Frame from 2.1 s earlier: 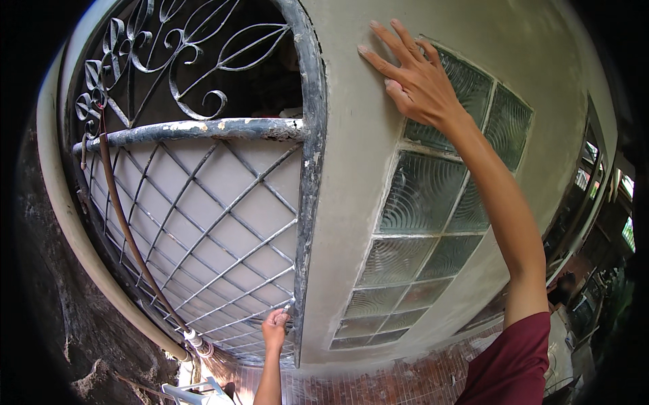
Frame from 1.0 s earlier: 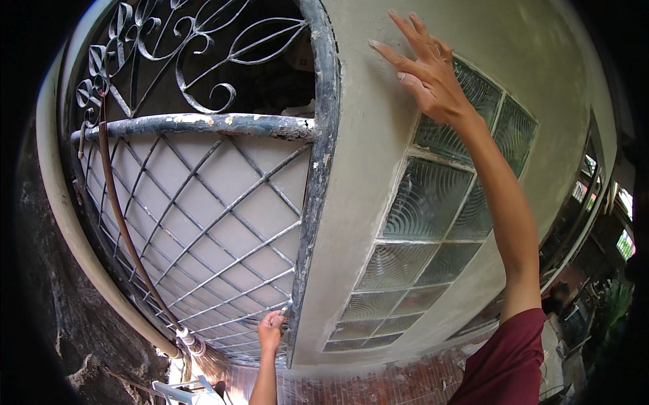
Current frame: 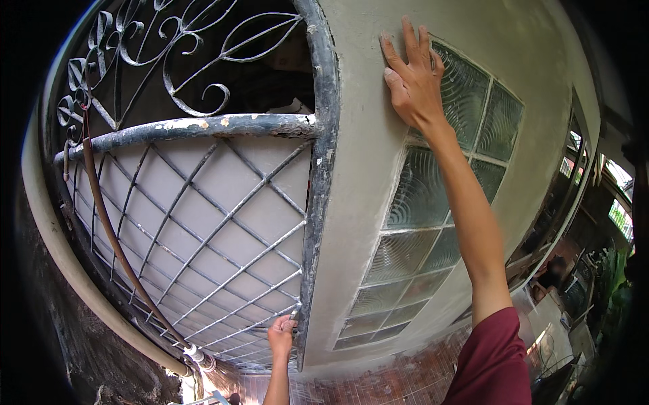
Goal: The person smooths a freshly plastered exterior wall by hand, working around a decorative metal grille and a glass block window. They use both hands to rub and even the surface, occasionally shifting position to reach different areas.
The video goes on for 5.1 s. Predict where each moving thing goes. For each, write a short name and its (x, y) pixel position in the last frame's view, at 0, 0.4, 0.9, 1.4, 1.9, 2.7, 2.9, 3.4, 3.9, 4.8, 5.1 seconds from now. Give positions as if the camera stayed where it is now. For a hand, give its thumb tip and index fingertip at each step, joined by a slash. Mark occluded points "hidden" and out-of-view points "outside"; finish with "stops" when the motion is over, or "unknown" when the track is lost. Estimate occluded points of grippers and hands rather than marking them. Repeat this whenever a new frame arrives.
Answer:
right hand: (390, 72)/(381, 38) (373, 83)/(366, 48) (384, 67)/(391, 37) (398, 66)/(408, 35) (383, 78)/(393, 47) (357, 85)/(362, 61) (396, 74)/(409, 58) (341, 100)/(353, 75) (366, 62)/(383, 38) (372, 37)/(389, 17) (329, 47)/(341, 25)

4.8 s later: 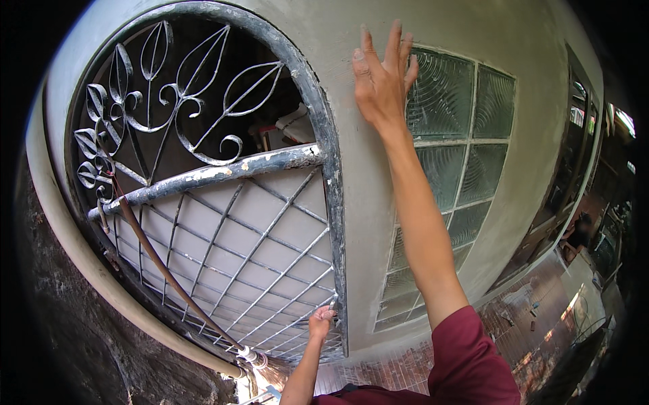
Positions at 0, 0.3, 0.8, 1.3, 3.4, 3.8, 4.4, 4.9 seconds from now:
left hand: (332, 311)/(332, 307) (333, 311)/(332, 307) (342, 314)/(333, 308) (321, 143)/(319, 137) (297, 134)/(291, 148) stops
right hand: (350, 61)/(362, 32) (315, 78)/(320, 50) (393, 192)/(399, 163) (391, 314)/(396, 295) (366, 63)/(345, 39) (379, 108)/(352, 87) (392, 63)/(380, 36) (387, 87)/(354, 43)

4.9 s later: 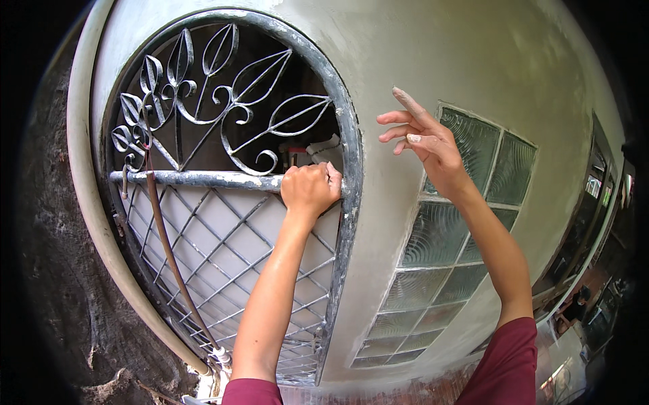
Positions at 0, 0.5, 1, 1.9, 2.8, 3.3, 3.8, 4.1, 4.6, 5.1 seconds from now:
right hand: (416, 143)/(397, 95) (384, 101)/(375, 66) (341, 98)/(375, 84) (375, 81)/(371, 69) (376, 54)/(370, 57) (370, 83)/(360, 56) (374, 74)/(363, 56) (371, 69)/(360, 67) (355, 89)/(350, 61) (372, 281)/(369, 262)

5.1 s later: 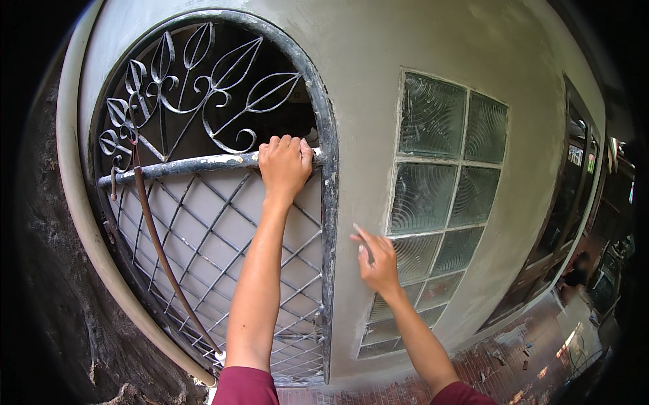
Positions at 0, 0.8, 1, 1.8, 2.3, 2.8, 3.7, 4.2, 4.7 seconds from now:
left hand: (304, 143)/(298, 149) (291, 145)/(284, 147) (286, 148)/(279, 150) (283, 150)/(275, 159) (284, 152)/(278, 159) (285, 152)/(279, 157) (283, 151)/(279, 155) (277, 148)/(271, 151) (265, 151)/(258, 154)
right hand: (363, 255)/(358, 235) (442, 389)/(442, 387) (447, 389)/(446, 388) (455, 80)/(458, 60) (453, 40)/(450, 25) (450, 53)/(450, 37) (501, 73)/(507, 69) (522, 134)/(529, 126) (517, 109)/(522, 103)

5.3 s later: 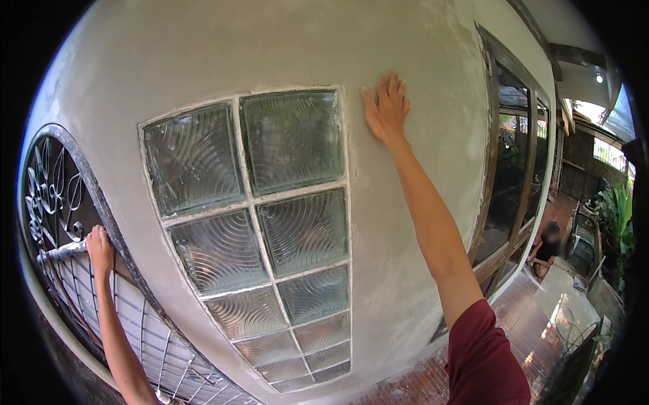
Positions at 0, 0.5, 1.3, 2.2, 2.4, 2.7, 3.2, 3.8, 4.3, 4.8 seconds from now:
left hand: (100, 230)/(101, 230) (99, 230)/(100, 231) (96, 230)/(98, 231) (97, 223)/(98, 222) (98, 220)/(99, 218) (98, 220)/(97, 211) (91, 225)/(90, 215) (88, 223)/(88, 217) (95, 223)/(95, 217) (96, 218)/(95, 211)
right hand: (366, 92)/(382, 77) (389, 63)/(402, 51) (376, 64)/(382, 48) (359, 259)/(354, 239) (360, 339)/(364, 323) (360, 319)/(370, 299) (347, 168)/(369, 140) (342, 173)/(365, 144) (366, 368)/(366, 360) outside

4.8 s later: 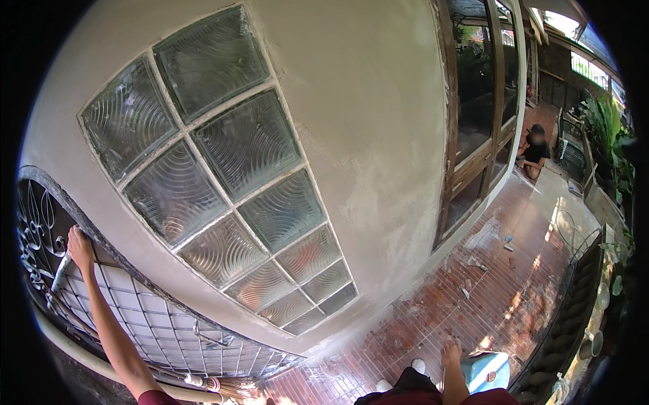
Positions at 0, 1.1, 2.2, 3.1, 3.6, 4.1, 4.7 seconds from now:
left hand: (76, 230)/(74, 225) (75, 237)/(70, 227) (244, 106)/(231, 83) (243, 110)/(230, 86) (242, 111)/(229, 87) (242, 115)/(228, 91) (240, 118)/(226, 93)
right hand: (450, 339)/(453, 335) (448, 309)/(451, 305) (368, 69)/(369, 47) (355, 101)/(343, 84) (346, 87)/(339, 61) (354, 27)/(360, 8) (367, 7)/outside

